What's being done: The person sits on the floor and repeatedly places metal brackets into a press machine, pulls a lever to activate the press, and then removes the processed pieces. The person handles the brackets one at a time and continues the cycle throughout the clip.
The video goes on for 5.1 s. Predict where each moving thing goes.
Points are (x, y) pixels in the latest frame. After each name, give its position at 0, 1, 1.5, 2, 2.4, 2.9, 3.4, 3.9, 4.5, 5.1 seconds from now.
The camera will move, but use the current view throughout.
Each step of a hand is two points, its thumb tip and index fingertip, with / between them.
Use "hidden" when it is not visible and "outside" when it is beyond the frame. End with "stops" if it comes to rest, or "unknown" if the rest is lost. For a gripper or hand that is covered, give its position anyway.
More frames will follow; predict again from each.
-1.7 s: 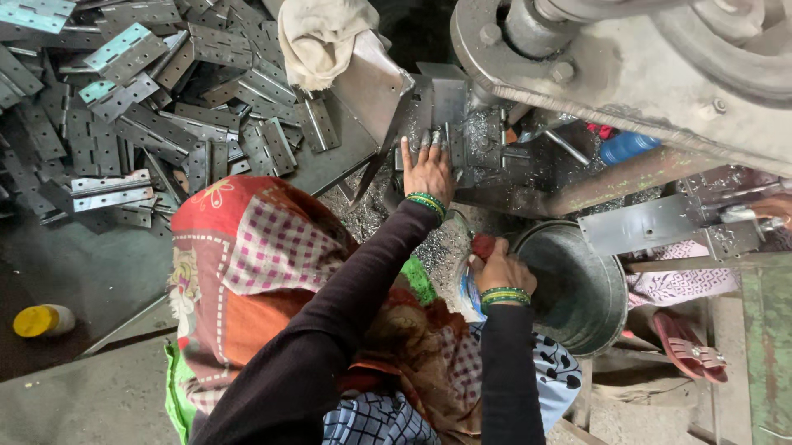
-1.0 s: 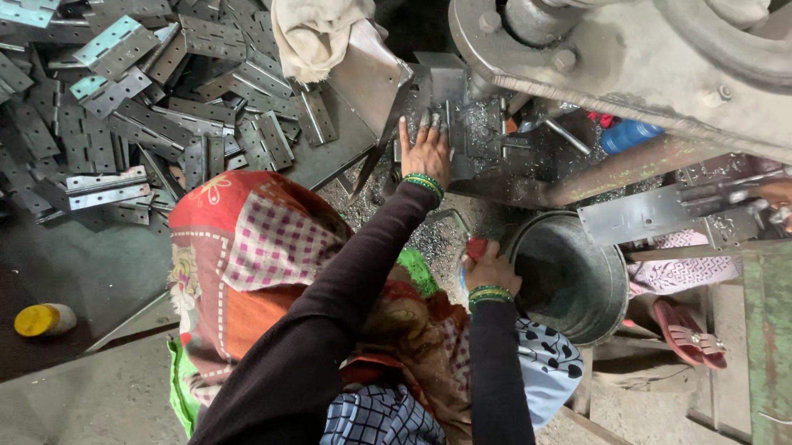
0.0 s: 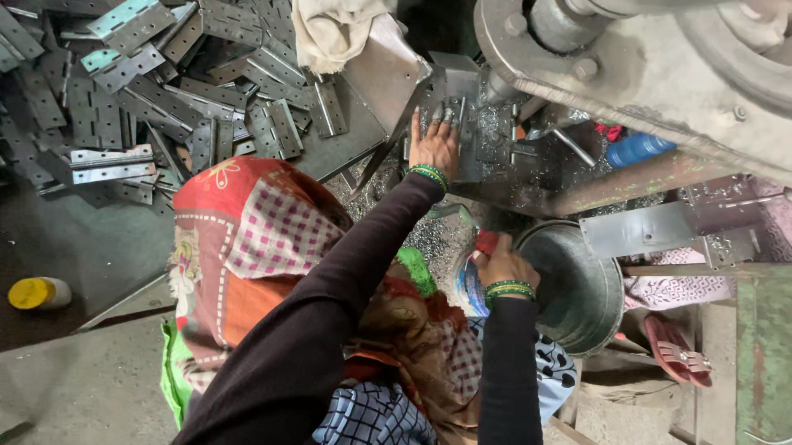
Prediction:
crank lever with red cloth grip: (485, 241) (462, 259) (466, 248) (466, 250) (469, 252) (464, 249) (464, 250) (463, 252) (486, 236) (476, 251)
steel hinge bracket: (458, 117) (460, 99) hidden hidden hidden hidden hidden hidden hidden hidden
steel hinge bracket: (325, 109) (325, 109) (325, 109) (325, 109) (325, 99) (351, 122) (343, 125) (443, 142) (454, 149) (454, 141)
left hand: (451, 143)/(455, 118) (452, 133)/(453, 119) (455, 158)/(457, 119) (342, 116)/(304, 81) (322, 88)/(304, 81) (347, 135)/(329, 96) (345, 127)/(324, 121) (444, 160)/(415, 137) (465, 173)/(449, 134) (449, 167)/(453, 135)
right hand: (477, 258)/(500, 244) (457, 274)/(480, 254) (459, 264)/(485, 242) (458, 268)/(484, 245) (460, 269)/(487, 247) (456, 266)/(483, 243) (456, 267)/(482, 244) (454, 268)/(480, 245) (477, 256)/(506, 245) (471, 273)/(492, 252)

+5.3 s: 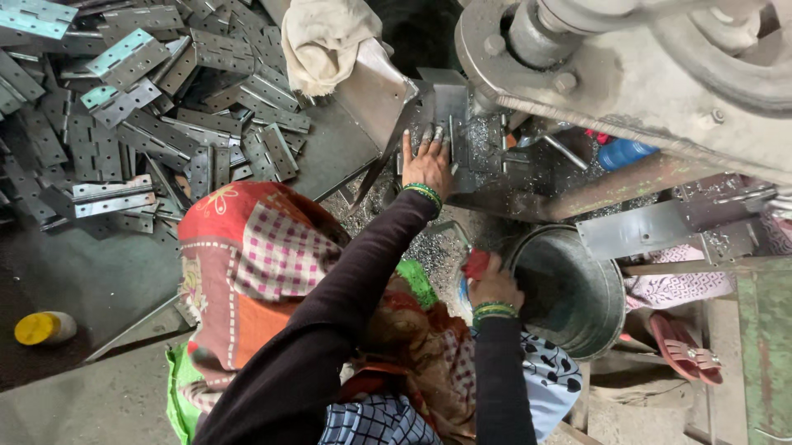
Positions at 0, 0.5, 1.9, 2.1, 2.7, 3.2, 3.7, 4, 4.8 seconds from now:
crank lever with red cloth grip: (475, 261) (484, 248) (466, 258) (459, 260) (459, 261) (472, 260) (479, 252) (463, 265) (481, 252)
steel hinge bracket: (448, 141) (449, 130) (448, 178) (444, 173) (450, 157) (444, 151) (446, 140) (446, 138) (447, 121)
left hand: (443, 167)/(444, 137) (444, 155)/(446, 128) (433, 201)/(440, 173) (432, 188)/(449, 174) (457, 193)/(458, 168) (454, 176)/(441, 140) (442, 164)/(442, 140) (440, 169)/(441, 144) (442, 163)/(443, 139)
right hand: (473, 281)/(495, 256) (477, 268)/(501, 253) (459, 275)/(483, 257) (450, 275)/(477, 256) (453, 279)/(475, 257) (464, 274)/(490, 258) (472, 273)/(496, 257) (455, 282)/(481, 264) (473, 271)/(498, 259)

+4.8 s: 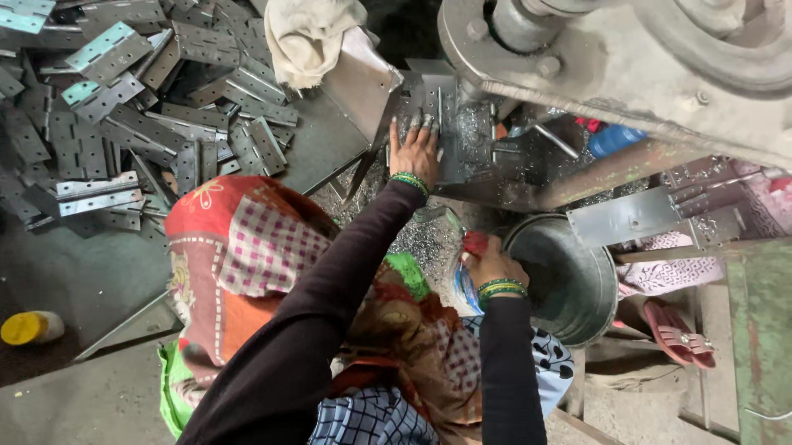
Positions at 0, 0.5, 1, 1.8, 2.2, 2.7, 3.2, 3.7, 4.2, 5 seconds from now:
crank lever with red cloth grip: (474, 242) (461, 253) stops
steel hinge bracket: (262, 146) (262, 146) (262, 146) (284, 127) (296, 131) (286, 130) (362, 140) (430, 160) (429, 171) (411, 154)
left hand: (432, 154)/(433, 130) (429, 155)/(432, 135) (412, 166)/(417, 141) (289, 117)/(262, 110) (300, 130)/(287, 108) (314, 143)/(296, 123) (368, 148)/(372, 123) (423, 200)/(440, 165) (421, 189)/(445, 165) (405, 183)/(401, 146)
right hand: (467, 262)/(491, 249) (458, 272)/(480, 250) (450, 270)/(473, 246) stops

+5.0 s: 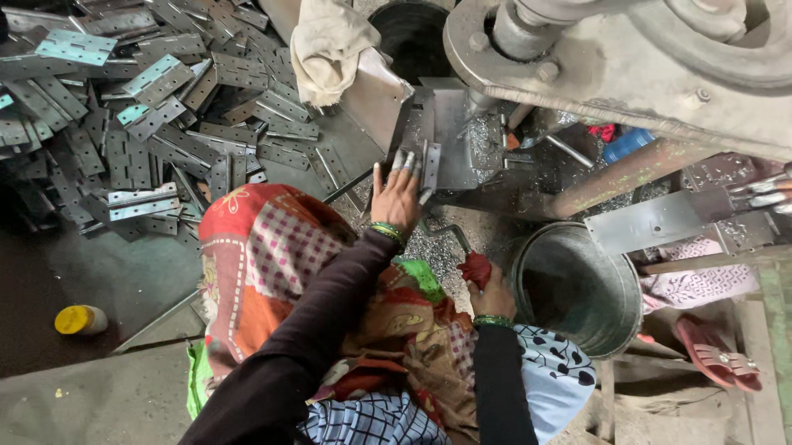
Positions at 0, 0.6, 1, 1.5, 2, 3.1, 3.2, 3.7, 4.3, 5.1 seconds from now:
crank lever with red cloth grip: (474, 265) (478, 265) (487, 259) (488, 250) (487, 255) (482, 263) (489, 253) (480, 268) (478, 264) (466, 263)
steel hinge bracket: (424, 166) (450, 152) (450, 157) (449, 155) (450, 148) (451, 134) (451, 136) (451, 131) (451, 123) (460, 164)
left hand: (420, 196)/(416, 160) (450, 178)/(448, 154) (446, 186)/(446, 164) (448, 185)/(445, 163) (446, 176)/(447, 155) (445, 162)/(447, 140) (444, 164)/(447, 141) (444, 159)/(447, 142) (452, 152)/(446, 129) (443, 175)/(466, 160)
right hand: (468, 284)/(493, 262) (467, 281)/(494, 267) (476, 274)/(504, 261) (479, 270)/(506, 259) (479, 274)/(504, 254) (476, 274)/(501, 258) (482, 269)/(507, 255) (473, 284)/(498, 262) (473, 282)/(495, 260) (461, 283)/(481, 260)

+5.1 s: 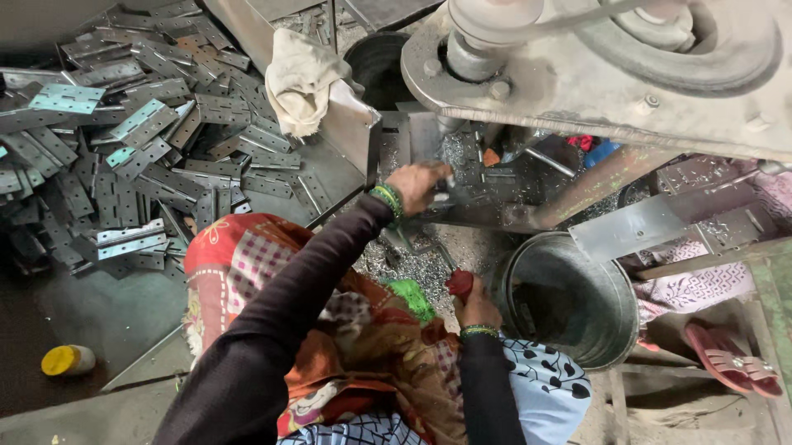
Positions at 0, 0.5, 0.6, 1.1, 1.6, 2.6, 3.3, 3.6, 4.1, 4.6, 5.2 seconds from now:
crank lever with red cloth grip: (459, 281) (462, 281) (464, 280) (464, 281) (469, 281) (481, 272) (469, 285) (481, 274) (479, 273) (471, 286) (469, 285)
steel hinge bracket: (441, 183) (448, 184) (448, 180) (440, 174) (443, 180) (434, 177) (434, 165) (434, 163) (434, 156) (433, 152) (431, 143)
left hand: (425, 194)/(447, 179) (434, 208)/(442, 184) (428, 210)/(437, 187) (420, 212)/(435, 176) (427, 208)/(429, 182) (435, 194)/(431, 173) (432, 183)/(430, 164) (430, 188)/(431, 162) (429, 184)/(430, 160) (430, 175)/(430, 155) (429, 166)/(430, 144)
right hand: (455, 300)/(474, 277) (458, 302)/(477, 276) (458, 301)/(478, 276) (459, 301)/(480, 278) (462, 300)/(484, 276) (473, 290)/(498, 269) (464, 298)/(488, 277) (477, 290)/(498, 275) (472, 284)/(497, 270) (461, 302)/(487, 277) (461, 303)/(486, 281)

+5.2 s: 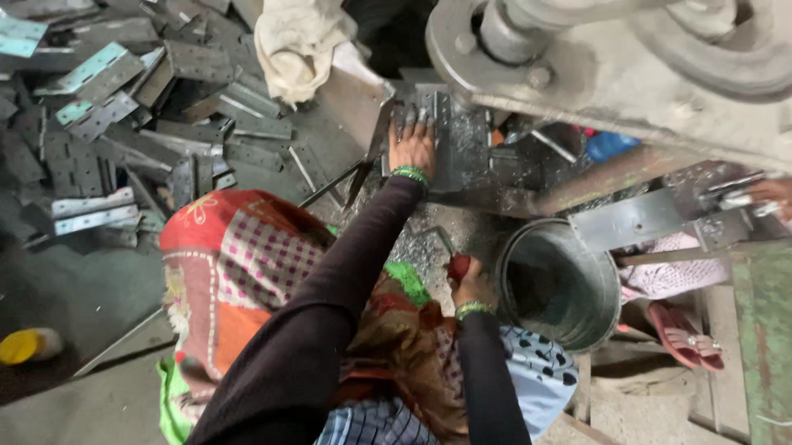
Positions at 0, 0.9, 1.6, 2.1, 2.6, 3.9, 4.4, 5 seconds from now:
crank lever with red cloth grip: (458, 263) (449, 257) (453, 259) (453, 259) (472, 250) stops
steel hinge bracket: (304, 168) (297, 144) (295, 135) (427, 167) (437, 156) (434, 152) (433, 146) (434, 131)
left hand: (428, 139)/(430, 115) (325, 150)/(323, 135) (311, 145)/(294, 139) (424, 168)/(404, 140) (445, 174)/(428, 143) (430, 179)/(429, 153) (431, 173)/(429, 147) (428, 154)/(432, 131)
right hand: (448, 281)/(475, 260) (443, 274)/(466, 252) (446, 276)/(469, 252) (448, 276)/(471, 254) (463, 270)/(486, 254) (466, 265)/(493, 253) (465, 272)/(494, 258) (468, 271)/(494, 257)

